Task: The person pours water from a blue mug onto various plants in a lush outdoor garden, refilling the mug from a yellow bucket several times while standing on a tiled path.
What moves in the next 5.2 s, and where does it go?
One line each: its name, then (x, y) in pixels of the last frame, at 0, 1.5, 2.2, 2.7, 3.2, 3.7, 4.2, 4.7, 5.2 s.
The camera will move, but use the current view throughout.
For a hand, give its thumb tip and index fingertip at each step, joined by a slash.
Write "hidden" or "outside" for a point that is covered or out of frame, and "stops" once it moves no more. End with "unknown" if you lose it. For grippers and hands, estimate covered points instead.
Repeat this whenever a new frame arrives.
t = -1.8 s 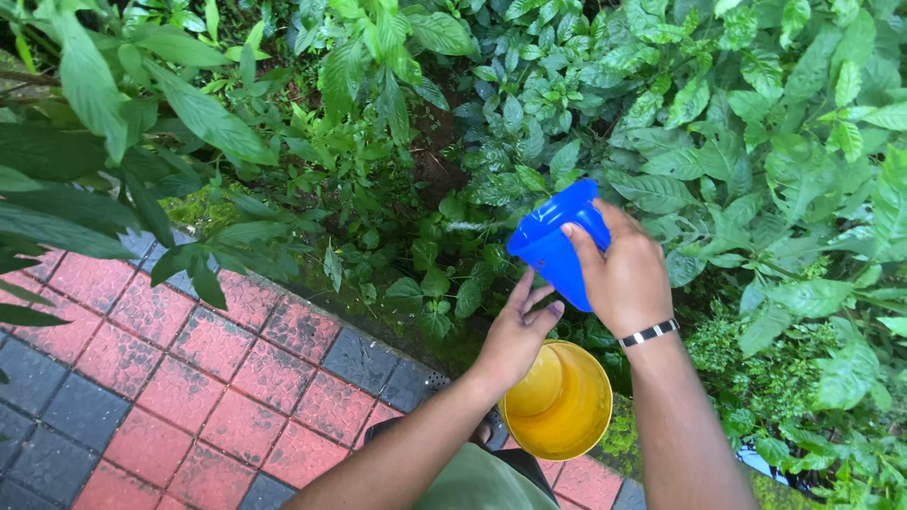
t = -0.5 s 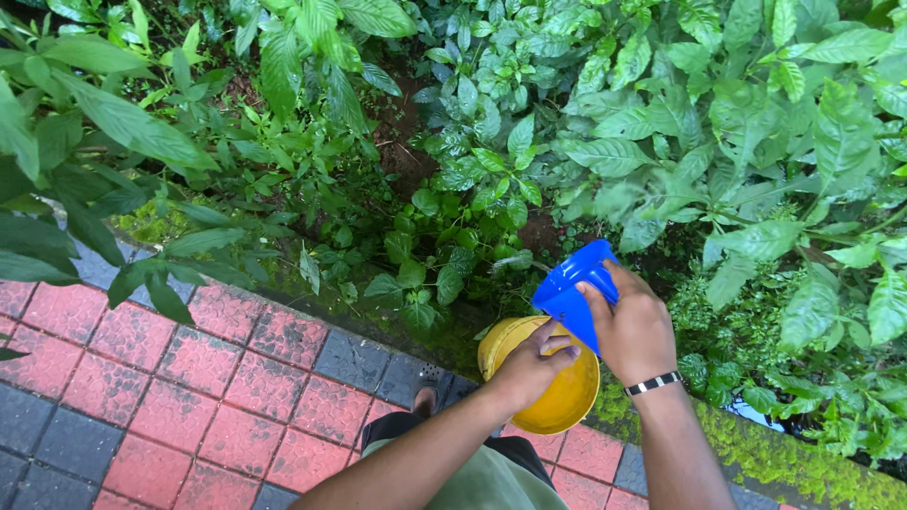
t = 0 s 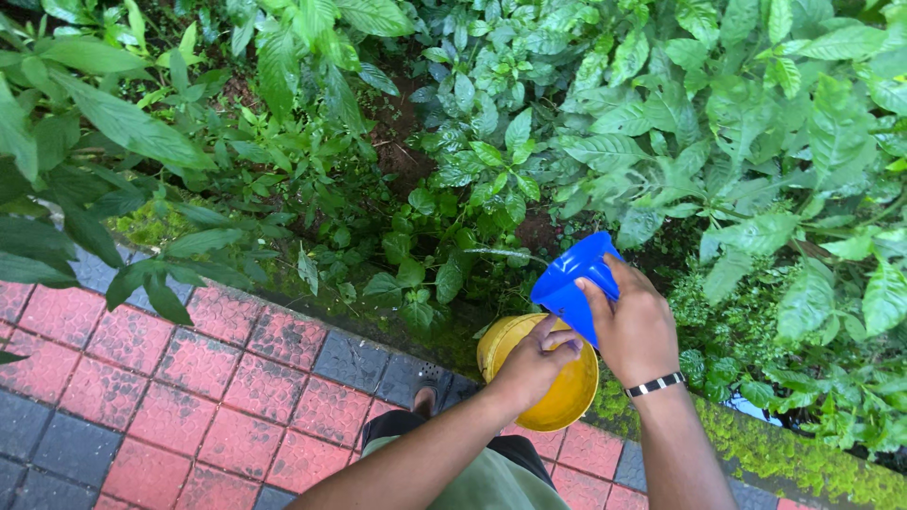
blue plastic mug: (580, 288) (565, 368) (548, 347) (535, 364) (522, 342) (561, 340) (619, 370) (636, 355) (640, 337)
yellow plastic bucket: (540, 373) (540, 373) (543, 344) (536, 344) (540, 345) (542, 347) (572, 395) stops
left hand: (575, 346)/(558, 313) (533, 427)/(530, 390) (524, 426)/(523, 411) (527, 427)/(526, 408) (538, 425)/(535, 407) (538, 412)/(539, 400) (588, 396)/(581, 371) (598, 376)/(596, 361) (602, 361)/(601, 340)
right hand: (583, 281)/(608, 255) (581, 381)/(592, 380) (532, 363)/(537, 352) (512, 363)/(520, 352) (539, 352)/(546, 348) (584, 357)/(592, 354) (633, 393)/(651, 368) (659, 354)/(675, 331) (661, 340)/(677, 311)

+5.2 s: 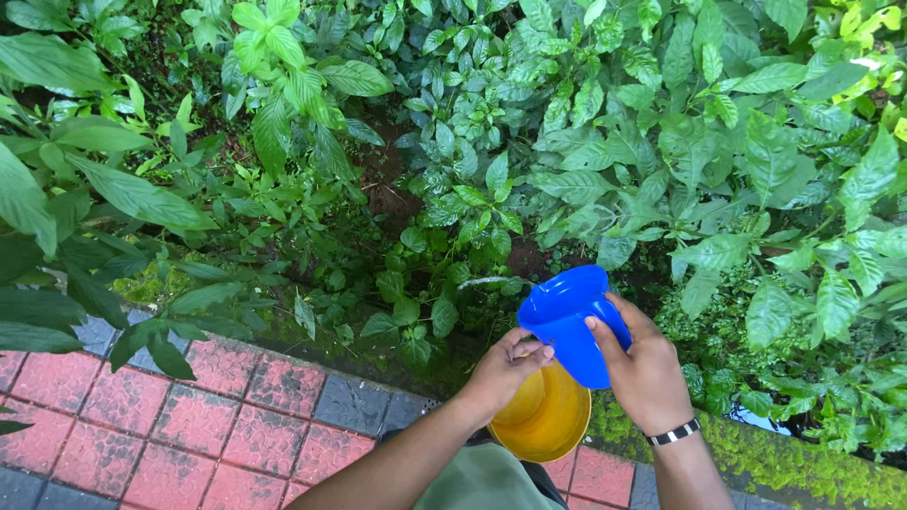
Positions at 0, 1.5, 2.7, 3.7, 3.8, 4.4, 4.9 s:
blue plastic mug: (575, 322) (563, 299) (596, 316) (518, 361) (518, 355) (512, 369) (507, 380)
yellow plastic bucket: (539, 405) (539, 405) (539, 405) (526, 378) (526, 376) (524, 380) (530, 384)
left hand: (549, 353)/(549, 334) (540, 338)/(546, 341) (567, 353)/(570, 352) (534, 436)/(540, 411) (528, 434)/(537, 413) (518, 450)/(526, 430) (521, 453)/(532, 430)
right hand: (593, 322)/(610, 295) (559, 304)/(576, 277) (598, 342)/(622, 311) (530, 371)/(539, 353) (520, 366)/(522, 347) (495, 375)/(501, 364) (524, 386)/(529, 371)

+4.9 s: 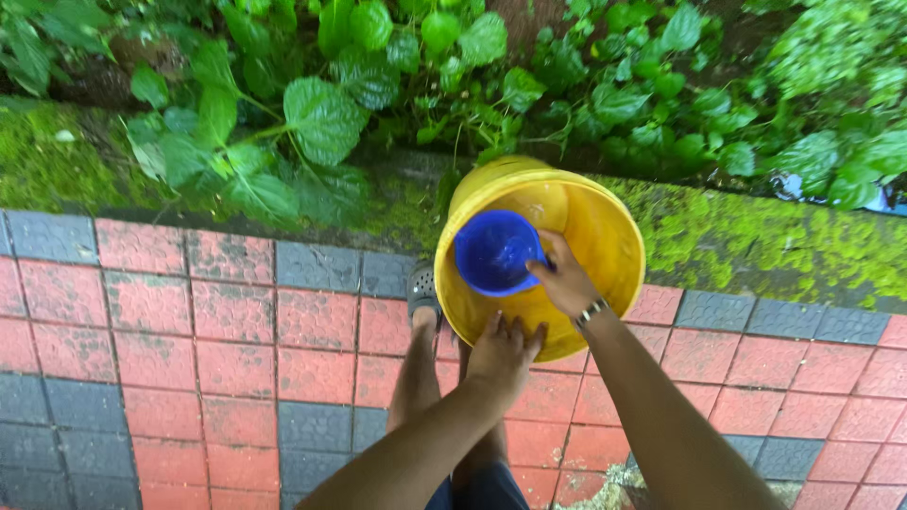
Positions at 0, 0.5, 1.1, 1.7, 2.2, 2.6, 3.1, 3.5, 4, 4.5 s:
blue plastic mug: (499, 254) (688, 390) outside hidden hidden hidden hidden hidden hidden hidden
yellow plastic bucket: (537, 261) (581, 304) stops
left hand: (524, 360)/(540, 324) (574, 437)/(559, 380) outside outside outside outside outside outside outside outside
right hand: (528, 264)/(536, 234) (741, 450)/(767, 400) outside unknown

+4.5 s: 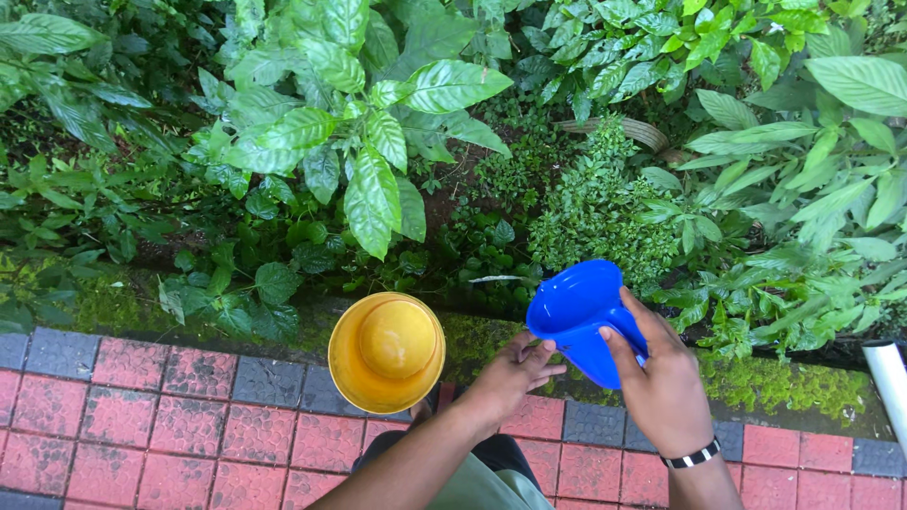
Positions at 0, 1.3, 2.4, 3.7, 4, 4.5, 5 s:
blue plastic mug: (587, 320) (677, 353) (670, 277) (653, 306) (626, 298) (621, 309) (622, 328)
left hand: (550, 341)/(554, 333) (636, 371)/(634, 358) (631, 310)/(620, 286) (623, 346)/(618, 318) (602, 340)/(595, 315) (601, 359)/(586, 324) (603, 375)/(589, 347)
right hand: (607, 331)/(628, 289) (704, 354)/(732, 325) (691, 266)/(722, 234) (671, 291)/(694, 262) (642, 288)/(666, 253) (639, 308)/(659, 268) (635, 336)/(655, 295)

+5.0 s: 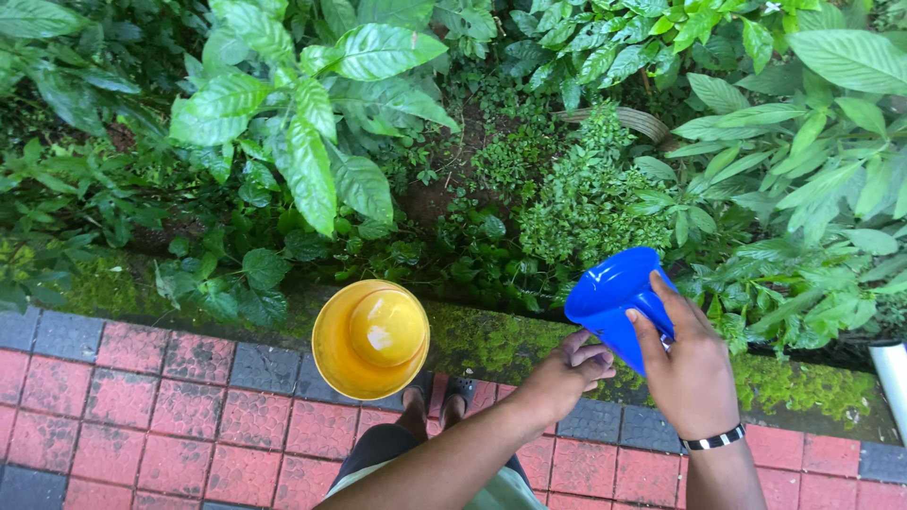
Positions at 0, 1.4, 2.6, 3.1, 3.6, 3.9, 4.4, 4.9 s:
blue plastic mug: (622, 306) (406, 317) (404, 346) (365, 424) (412, 406) (520, 361) (619, 289) (623, 240)
yellow plastic bucket: (370, 339) (400, 317) (328, 459) (297, 499) (369, 399) (414, 377) (422, 360) (398, 337)
left hand: (604, 358)/(592, 331) (380, 360)/(371, 360) (306, 443)/(287, 394) (285, 454)/(265, 408) (308, 420)/(292, 402) (349, 401)/(339, 397) (364, 386)/(353, 390) (350, 374)/(341, 379)
right hand: (635, 314)/(657, 272) (416, 334)/(433, 301) (347, 391)/(325, 365) (357, 382)/(351, 355) (450, 416)/(458, 377) (576, 375)/(574, 342) (648, 301)/(664, 270) (632, 246)/(670, 214)

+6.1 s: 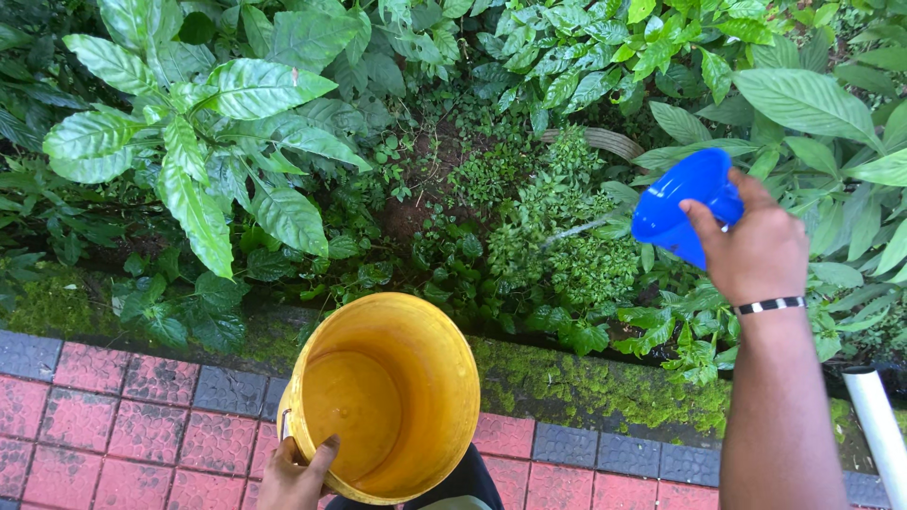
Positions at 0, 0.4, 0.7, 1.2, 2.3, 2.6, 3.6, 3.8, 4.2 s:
blue plastic mug: (689, 208) (739, 200) (758, 230) (621, 283) (382, 384) (376, 408) (495, 402) (474, 394) (474, 403)
yellow plastic bucket: (378, 398) (384, 398) (383, 397) (386, 400) (355, 440) (366, 436) (356, 391) (335, 388) (348, 345)
left hand: (334, 441)/(319, 455) (338, 437)/(321, 450) (338, 436)/(322, 447) (339, 442)/(320, 448) (348, 448)/(310, 426) (344, 432)/(311, 419) (354, 427)/(320, 403) (372, 439)/(332, 407) (442, 438)/(410, 422)
right hand: (684, 206)/(735, 177) (719, 208)/(772, 176) (724, 241)/(778, 214) (646, 306)/(674, 258) (323, 448)/(308, 429) (377, 434)/(365, 396) (512, 405)/(526, 382) (487, 400)/(499, 383) (472, 384)/(479, 373)

